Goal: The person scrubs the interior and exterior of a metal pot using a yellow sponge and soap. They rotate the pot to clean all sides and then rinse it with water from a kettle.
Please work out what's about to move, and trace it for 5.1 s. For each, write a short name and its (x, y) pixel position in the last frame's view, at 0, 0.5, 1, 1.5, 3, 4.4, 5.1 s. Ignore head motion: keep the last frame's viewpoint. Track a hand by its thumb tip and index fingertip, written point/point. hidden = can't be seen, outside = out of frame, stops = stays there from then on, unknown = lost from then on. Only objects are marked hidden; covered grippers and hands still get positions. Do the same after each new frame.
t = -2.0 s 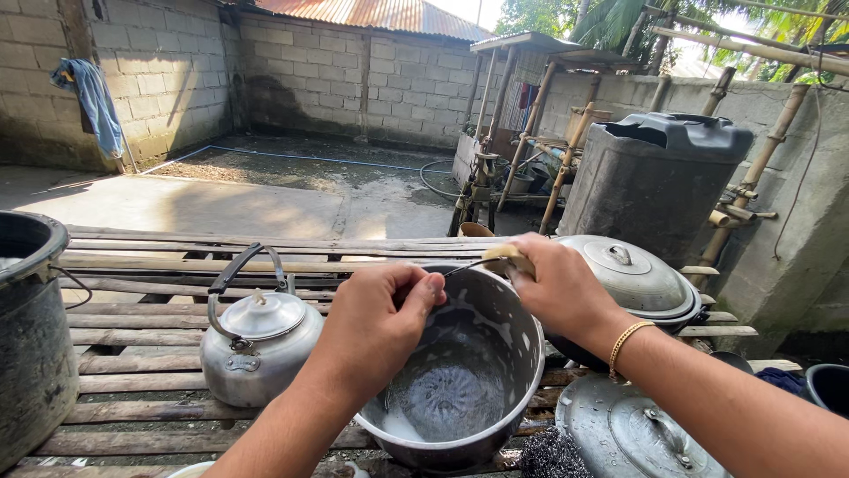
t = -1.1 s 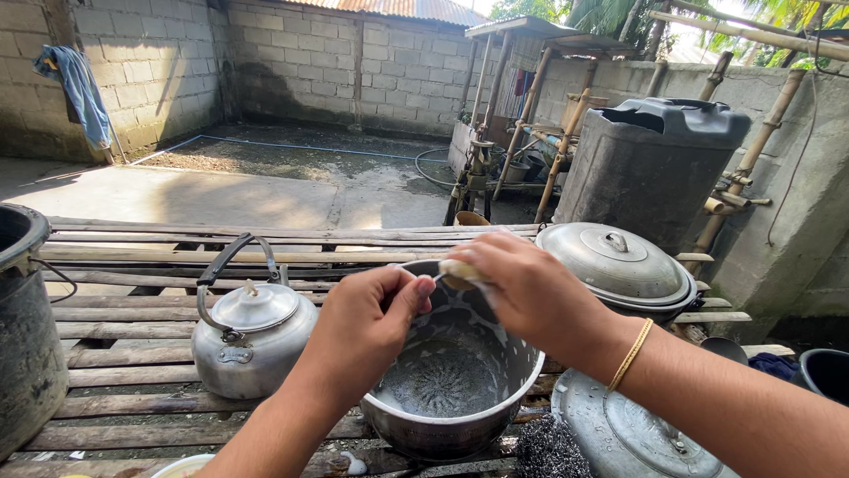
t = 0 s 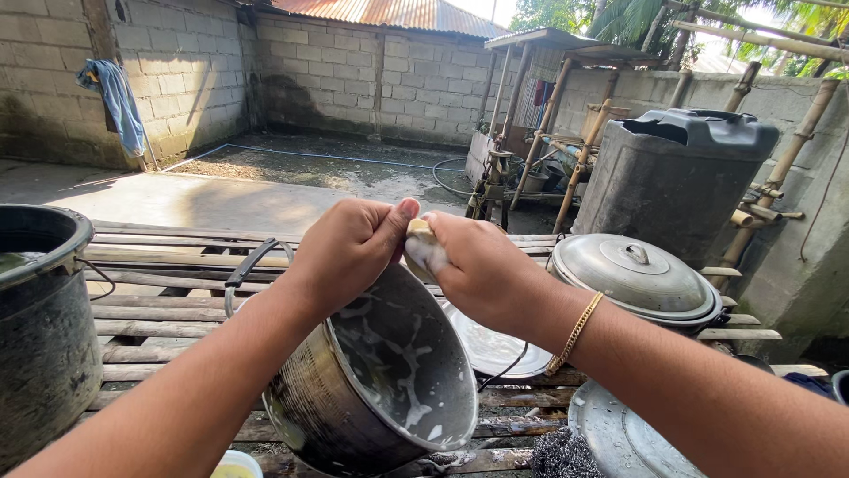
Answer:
metal pot with wire handle: (374, 374) (378, 357) (375, 346) (409, 365) (427, 379) (445, 376) (441, 374)
yellow sponge: (423, 250) (474, 338) (407, 361) (442, 419) (443, 435) (377, 378) (366, 384)
left hand: (413, 208)/(392, 260) (406, 221)/(383, 260) (377, 249)/(382, 211) (424, 251)/(431, 232) (455, 271)/(464, 257) (463, 274)/(470, 258) (440, 271)/(444, 255)
right hand: (413, 244)/(430, 258) (458, 319)/(450, 352) (415, 343)/(381, 342) (453, 429)/(423, 432) outside/(420, 423) (376, 372)/(352, 369) (362, 361)/(348, 377)

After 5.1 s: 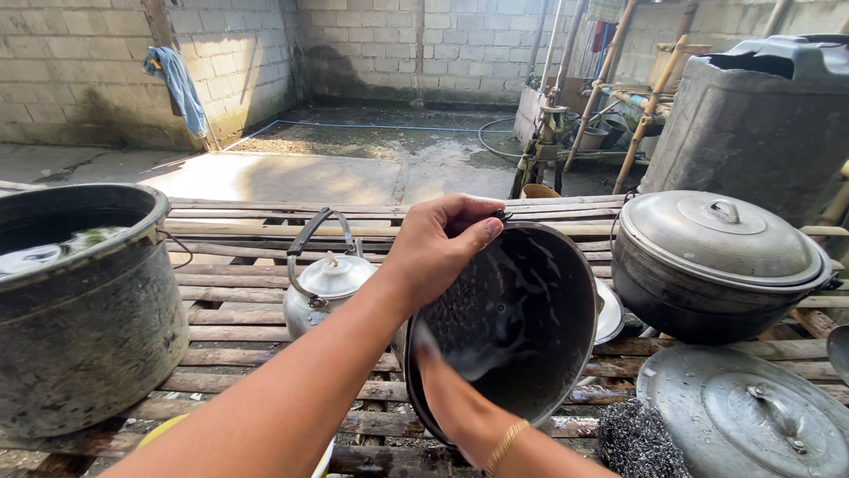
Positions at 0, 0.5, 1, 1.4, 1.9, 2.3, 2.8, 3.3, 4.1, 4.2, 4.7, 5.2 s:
metal pot with wire handle: (499, 332) (470, 313) (475, 316) (450, 316) (488, 320) (502, 323) (496, 327) (502, 332) (502, 329) stops
yellow sponge: (423, 341) (406, 376) (403, 374) (396, 392) (511, 367) (477, 383) (473, 405) (418, 372) (435, 315) (441, 308) (486, 361) (438, 379)
left hand: (496, 226)/(500, 211) (441, 212)/(443, 198) (435, 229)/(435, 213) (463, 227)/(464, 214) (483, 209)/(462, 215) (487, 220)/(508, 217) (480, 222)/(496, 225) (486, 226)/(503, 227) (474, 218)/(490, 221) (477, 217)/(493, 221) (476, 218)/(488, 225) (483, 215)/(492, 224)
right hand: (419, 318)/(405, 335) (408, 377)/(406, 394) (378, 396)/(372, 354) (423, 412)/(410, 396) (523, 401)/(496, 366) (470, 451)/(462, 382) (462, 440)/(462, 398) (414, 359)/(396, 377) (435, 290)/(405, 304) (438, 285)/(393, 290) (483, 393)/(479, 376) (452, 403)/(430, 382)

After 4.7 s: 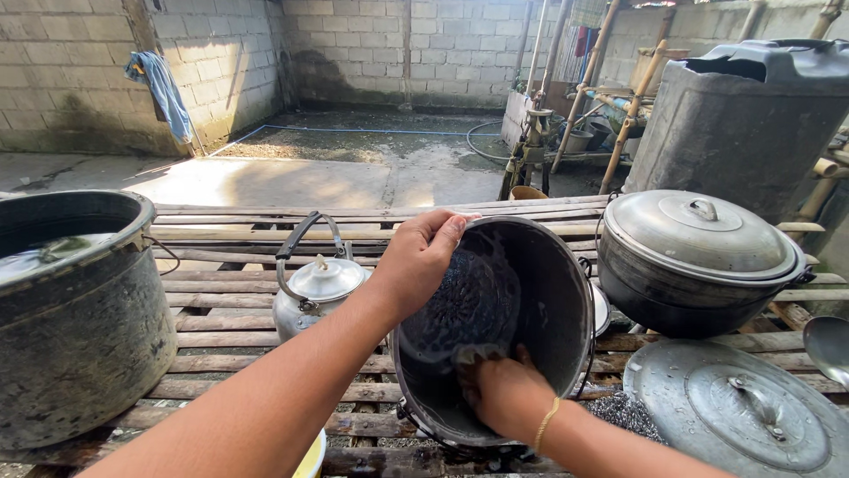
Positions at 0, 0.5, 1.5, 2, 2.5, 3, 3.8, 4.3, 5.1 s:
yellow sponge: (479, 362) (432, 382) (437, 381) (439, 350) (476, 362) (476, 347) (478, 325) (440, 325) (480, 314)
left hand: (464, 222)/(476, 228) (470, 218)/(480, 227) (460, 219)/(472, 226) (483, 223)/(490, 225) (476, 220)/(486, 225) (484, 212)/(495, 219) (472, 211)/(483, 222) (484, 203)/(487, 220) (477, 204)/(483, 219)
right hand: (476, 395)/(472, 378) (446, 406)/(423, 386) (445, 402)/(426, 388) (438, 372)/(431, 334) (488, 375)/(465, 370) (471, 223)/(454, 220) (470, 321)/(470, 325) (444, 340)/(440, 324) (468, 310)/(471, 321)

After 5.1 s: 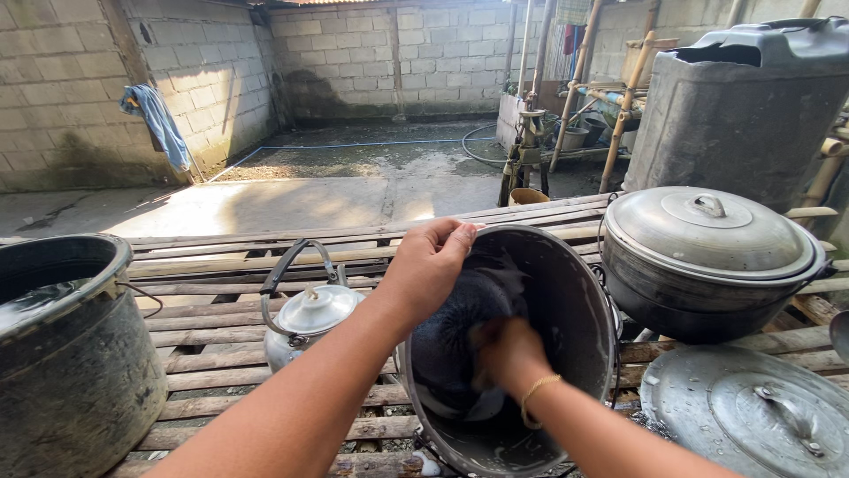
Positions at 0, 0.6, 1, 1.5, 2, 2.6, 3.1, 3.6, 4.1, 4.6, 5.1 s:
metal pot with wire handle: (508, 349) (500, 348) (511, 359) (505, 371) (520, 377) (527, 377) (524, 374) (529, 370) (529, 376) stops
yellow sponge: (488, 340) (427, 378) (439, 398) (474, 446) (434, 403) (445, 432) (498, 461) (468, 436) (522, 415) (528, 414) (536, 372)
left hand: (474, 227)/(482, 242) (464, 230)/(469, 243) (469, 238)/(478, 252) (464, 247)/(471, 261) (475, 255)/(482, 258) (484, 252)/(488, 255) (485, 248)/(493, 262) (499, 246)/(498, 256) (503, 246)/(503, 264) (513, 248)/(504, 258) (514, 248)/(507, 265)
right hand: (475, 336)/(478, 348) (438, 402)/(408, 387) (437, 414)/(422, 420) (477, 466)/(480, 459) (435, 410)/(393, 393) (445, 436)/(441, 413) outside/(505, 470) (460, 422)/(469, 443) (508, 452)/(548, 457) (467, 437)/(482, 448) (524, 423)/(537, 405)

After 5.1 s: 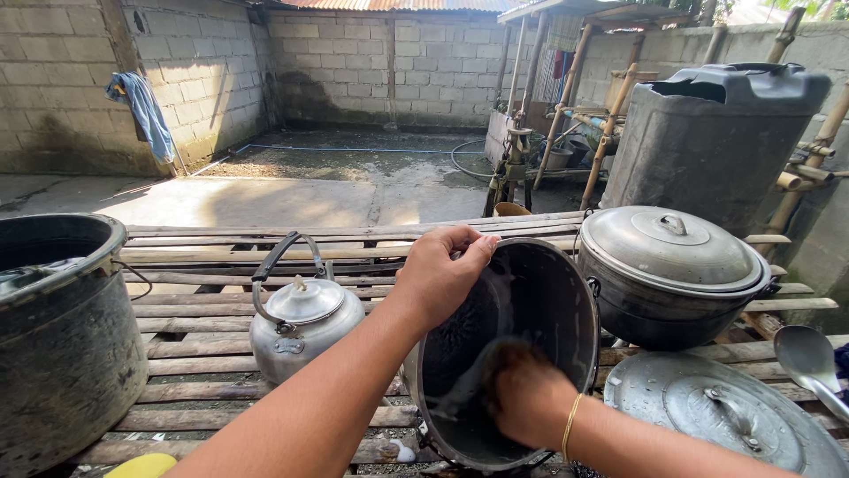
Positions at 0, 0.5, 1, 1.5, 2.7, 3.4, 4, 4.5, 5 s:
metal pot with wire handle: (503, 352) (505, 354) (503, 353) (505, 352) (429, 384) (442, 378) (431, 366) (445, 354) (473, 341)
yellow sponge: (507, 361) (442, 370) (496, 382) (441, 358) (436, 419) (397, 407) (357, 411) (435, 416) (481, 401)
left hand: (492, 242)/(485, 257) (495, 243)/(487, 255) (483, 244)/(479, 260) (491, 242)/(483, 256) (487, 277)/(476, 283) (454, 263)/(452, 272) (419, 249)/(416, 260) (410, 256)/(421, 241) (431, 243)/(449, 232)
right hand: (493, 405)/(506, 391) (420, 366)/(405, 373) (484, 417)/(484, 397) (421, 347)/(403, 357) (429, 461)/(432, 437) (380, 421)/(388, 412) (350, 421)/(346, 409) (432, 433)/(441, 419) (472, 423)/(477, 418)

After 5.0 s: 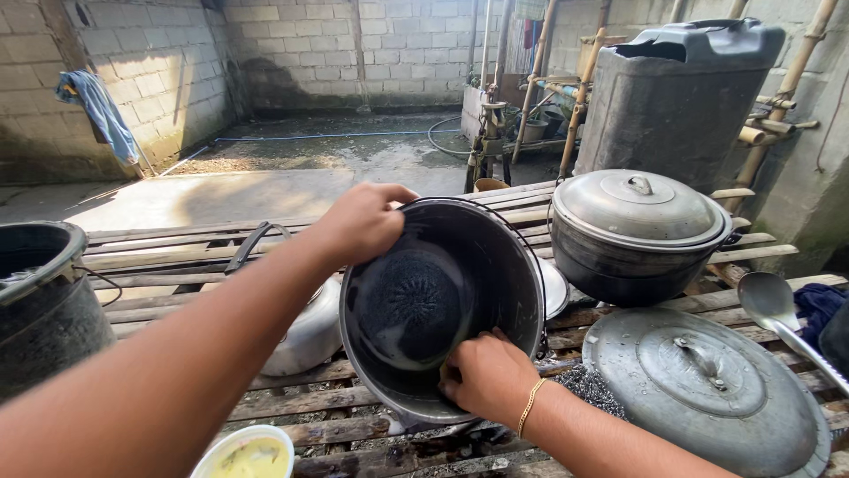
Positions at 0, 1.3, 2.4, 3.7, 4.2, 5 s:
yellow sponge: (455, 365) (434, 376) (433, 279) (364, 332) (425, 262) (443, 288)
left hand: (392, 217)/(411, 205) (416, 200)/(442, 210) (425, 193)/(447, 204) (406, 196)/(430, 205) (421, 194)/(441, 200) (426, 195)/(445, 203)
right hand: (447, 386)/(452, 382) (434, 388)/(431, 380) (422, 270)/(427, 278) (367, 348)/(365, 342) (420, 268)/(417, 264) (443, 272)/(440, 270)

